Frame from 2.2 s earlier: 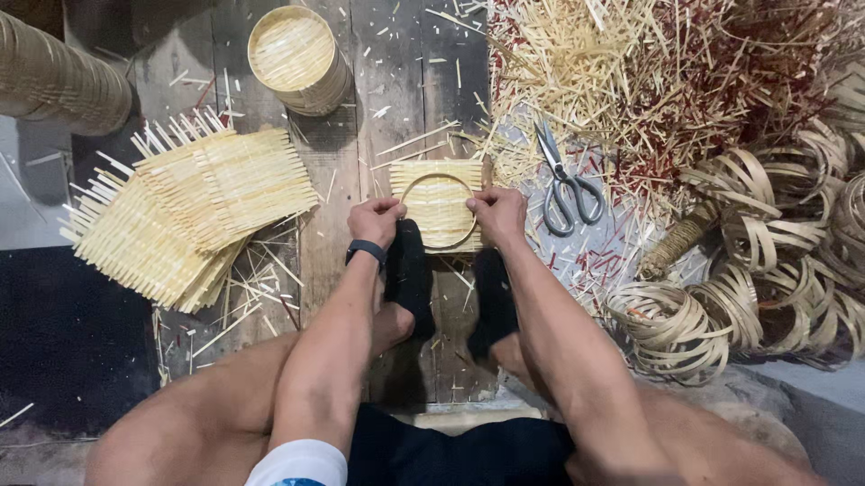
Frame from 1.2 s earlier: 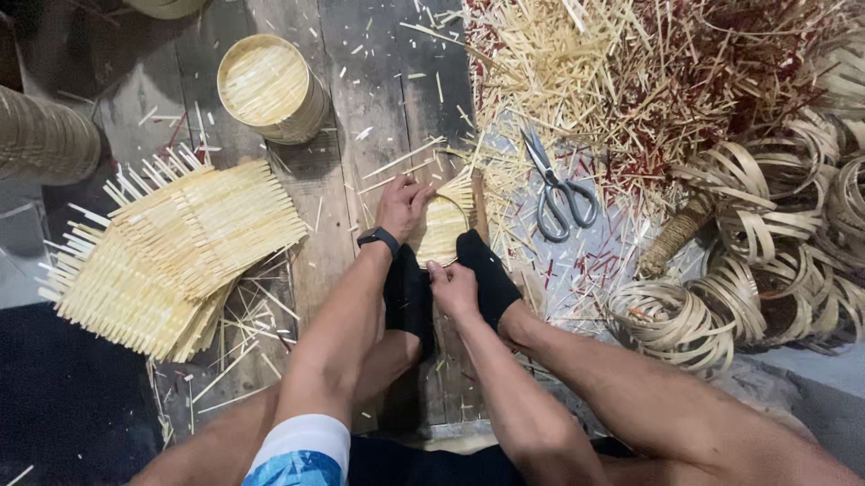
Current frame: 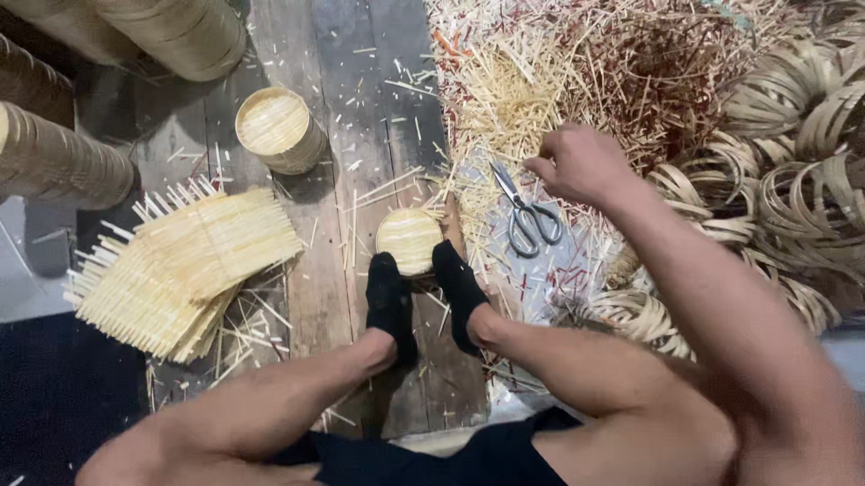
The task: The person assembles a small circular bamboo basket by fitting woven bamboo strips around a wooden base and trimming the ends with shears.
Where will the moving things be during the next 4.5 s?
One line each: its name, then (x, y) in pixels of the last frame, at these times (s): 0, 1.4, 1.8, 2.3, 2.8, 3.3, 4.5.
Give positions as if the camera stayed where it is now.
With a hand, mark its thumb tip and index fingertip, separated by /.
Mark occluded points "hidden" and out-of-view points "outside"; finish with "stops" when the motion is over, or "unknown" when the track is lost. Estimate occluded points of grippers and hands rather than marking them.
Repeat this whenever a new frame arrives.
woven bamboo mat: (408, 239) (408, 239) (408, 239) (411, 269) (424, 258) (401, 252) (412, 249)
thin bamboo ring: (408, 242) (408, 242) (408, 242) (411, 271) (423, 255) (401, 252) (412, 249)
round wooden mold with block handle: hidden hidden hidden hidden (424, 250) (404, 251) (417, 251)
metal shears: (523, 212) (523, 212) (523, 212) (523, 212) (523, 212) (514, 230) (474, 253)
left hand: (449, 306)/(458, 294) outside (405, 278)/(405, 276) (380, 247)/(378, 260) (393, 247)/(384, 239) (414, 261)/(395, 228) (427, 264)/(413, 233)
right hand: (526, 167)/(551, 170) (524, 353)/(529, 344) (486, 301)/(491, 300) (437, 251)/(440, 255) (464, 256)/(457, 265) (510, 253)/(532, 235) (487, 261)/(498, 250)

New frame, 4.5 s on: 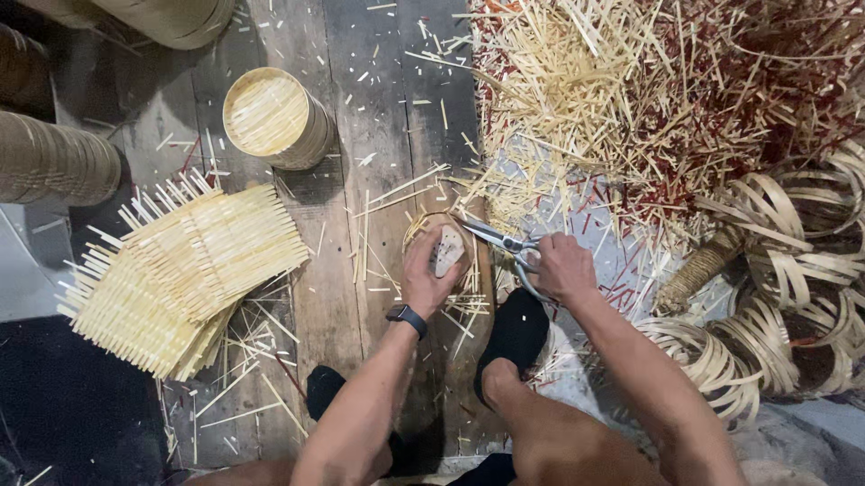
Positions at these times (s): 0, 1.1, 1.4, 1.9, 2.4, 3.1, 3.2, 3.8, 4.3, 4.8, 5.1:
thin bamboo ring: (439, 248) (448, 250) (451, 250) (447, 253) (448, 254) (448, 255) (449, 256) (451, 256) (454, 257) stops
round wooden mold with block handle: (445, 250) (451, 252) (452, 252) (451, 253) (451, 254) (453, 256) (454, 258) (453, 258) (455, 263) stops
metal shears: (514, 247) (503, 238) (503, 235) (497, 237) (499, 238) (505, 237) (503, 239) (510, 240) (578, 211) (579, 222) (579, 222)
left hand: (456, 266)/(440, 228) (465, 268)/(435, 224) (463, 276)/(451, 224) (453, 269)/(441, 230) (456, 274)/(445, 230) (468, 269)/(437, 232) (467, 271)/(442, 230) (457, 283)/(444, 227) (435, 221)/(430, 225) (451, 220)/(445, 223) (428, 254)/(419, 248)
right hand: (529, 260)/(545, 247) (528, 251)/(542, 237) (522, 254)/(544, 235) (519, 255)/(541, 238) (530, 254)/(543, 242) (525, 256)/(547, 237) (524, 254)/(543, 238) (534, 258)/(547, 245) (546, 250)/(561, 233) (485, 246)/(490, 247) (490, 264)/(489, 267)

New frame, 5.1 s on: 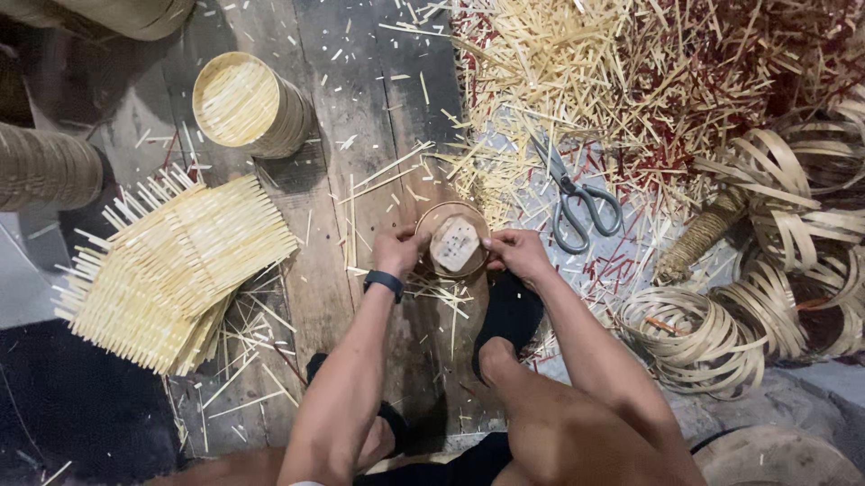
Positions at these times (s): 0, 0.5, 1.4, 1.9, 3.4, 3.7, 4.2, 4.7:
woven bamboo mat: hidden hidden (455, 224) (421, 230) (242, 80) (243, 81) (238, 87) (229, 85)
thin bamboo ring: (451, 239) (456, 233) (456, 231) (421, 230) (242, 80) (243, 81) (238, 87) (229, 85)
round wooden mold with block handle: (453, 242) (456, 230) (467, 247) (508, 248) (504, 258) (507, 255) (504, 255) (444, 232)
left hand: (423, 234)/(413, 229) (424, 242)/(426, 239) (438, 225)/(438, 211) (400, 212)/(390, 202) (267, 139)/(269, 118) (260, 135)/(266, 116) (255, 138)/(259, 116) (397, 218)/(398, 213)
right hand: (486, 240)/(485, 243) (484, 243)/(484, 249) (457, 247)/(473, 233) (521, 243)/(506, 240) (508, 254)/(502, 244) (512, 254)/(503, 245) (504, 252)/(497, 242) (460, 216)/(452, 226)

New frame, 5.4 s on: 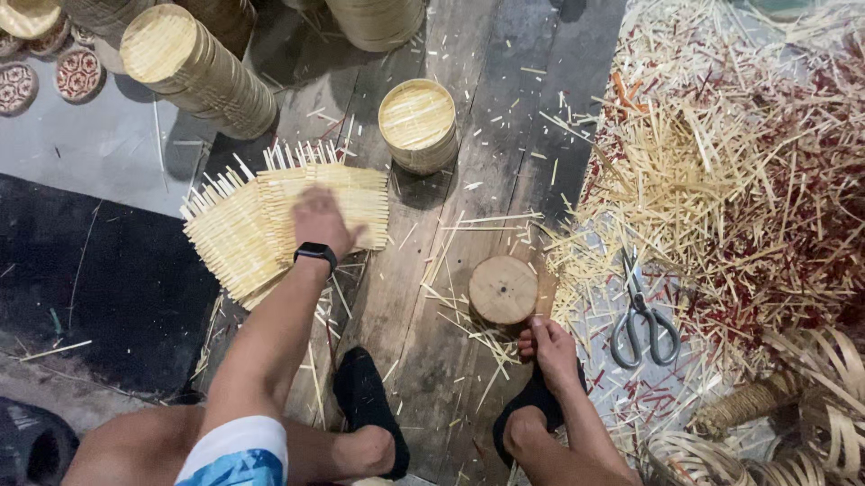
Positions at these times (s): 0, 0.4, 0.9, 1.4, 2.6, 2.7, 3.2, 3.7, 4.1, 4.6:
woven bamboo mat: (328, 209) (332, 208) (459, 264) (507, 294) (538, 301) stops
thin bamboo ring: hidden hidden hidden hidden hidden hidden hidden hidden (746, 399) (650, 367)
bundle of bamboo rings: (703, 462) (703, 462) (703, 462) (703, 462) (744, 458) (742, 424) (761, 368) (773, 385) (749, 402) (749, 402)
left hand: (358, 226)/(324, 187) (332, 213)/(304, 200) (422, 252)/(417, 244) (474, 283)/(463, 273) (420, 258)/(404, 243) (418, 258)/(403, 245) (404, 256)/(396, 245) (439, 247)/(429, 233) (441, 255)/(431, 243) (623, 288)/(632, 277)
right hand: (537, 319)/(528, 325) (531, 324)/(525, 328) (561, 308)/(547, 309) (532, 306)/(539, 304) (714, 449)/(745, 472) (703, 404)/(724, 408) (706, 368)/(709, 357) (734, 390)/(737, 393) (722, 405)/(724, 403) (746, 386)/(716, 373)

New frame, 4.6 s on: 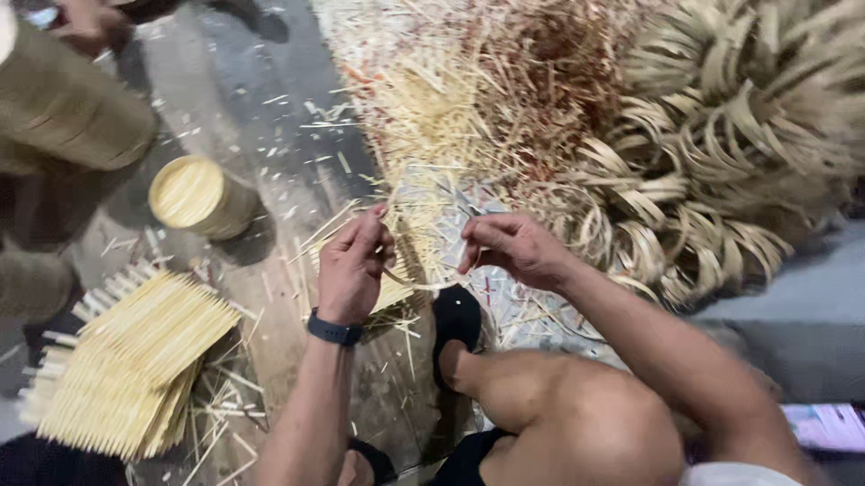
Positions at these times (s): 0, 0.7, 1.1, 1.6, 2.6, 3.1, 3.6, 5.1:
woven bamboo mat: (378, 277) (378, 277) (378, 277) (378, 277) (378, 277) (378, 277) (378, 277) (359, 258)
thin bamboo ring: (426, 263) (402, 324) (355, 275) (359, 293) (374, 278) (369, 281) (366, 273) (367, 269)
left hand: (367, 223)/(381, 211) (323, 230)/(345, 282) (297, 238)/(327, 252) (312, 242)/(307, 262) (343, 286)/(332, 282) (336, 288)/(332, 294) (334, 280)/(327, 278) (359, 246)/(353, 233)
right hand: (476, 230)/(464, 235) (362, 281)/(354, 271) (357, 233)/(355, 227) (362, 231)/(384, 256) (404, 263)/(406, 254) (399, 267)/(406, 266) (395, 258)/(398, 252) (377, 299)/(383, 312)

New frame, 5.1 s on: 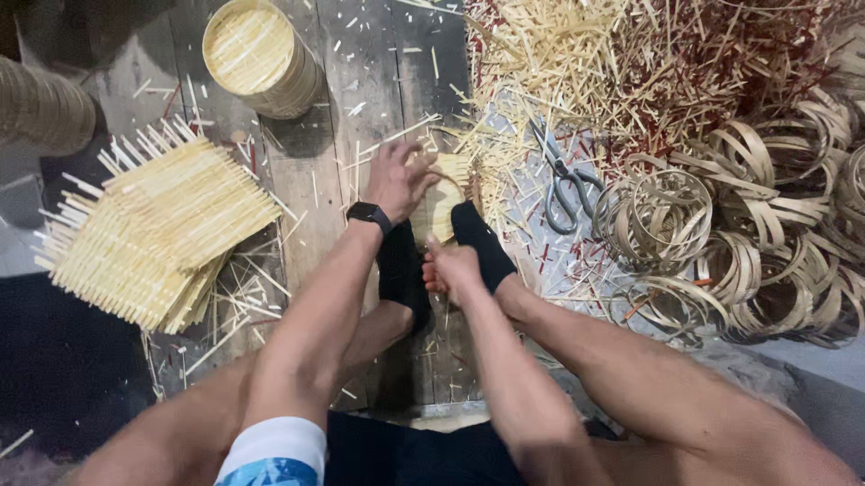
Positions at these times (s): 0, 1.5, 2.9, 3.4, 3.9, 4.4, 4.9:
metal shears: (564, 175) (564, 175) (538, 231) (513, 204) (508, 202) (501, 199) (500, 196)
woven bamboo mat: (439, 200) (467, 183) (442, 194) (446, 200) (442, 199) stops
thin bamboo ring: (432, 207) (447, 190) (439, 206) (443, 209) (437, 210) stops
left hand: (430, 177)/(426, 160) (435, 187)/(435, 165) (442, 226)/(420, 185) (441, 232)/(438, 184) (463, 227)/(422, 190) (464, 225)/(423, 190) (458, 225)/(440, 187)
right hand: (431, 240)/(433, 255) (601, 139)/(621, 138) (528, 248)/(551, 240) (535, 221)/(548, 211) (525, 219)/(542, 205) (520, 218)/(537, 204) (513, 222)/(534, 199)

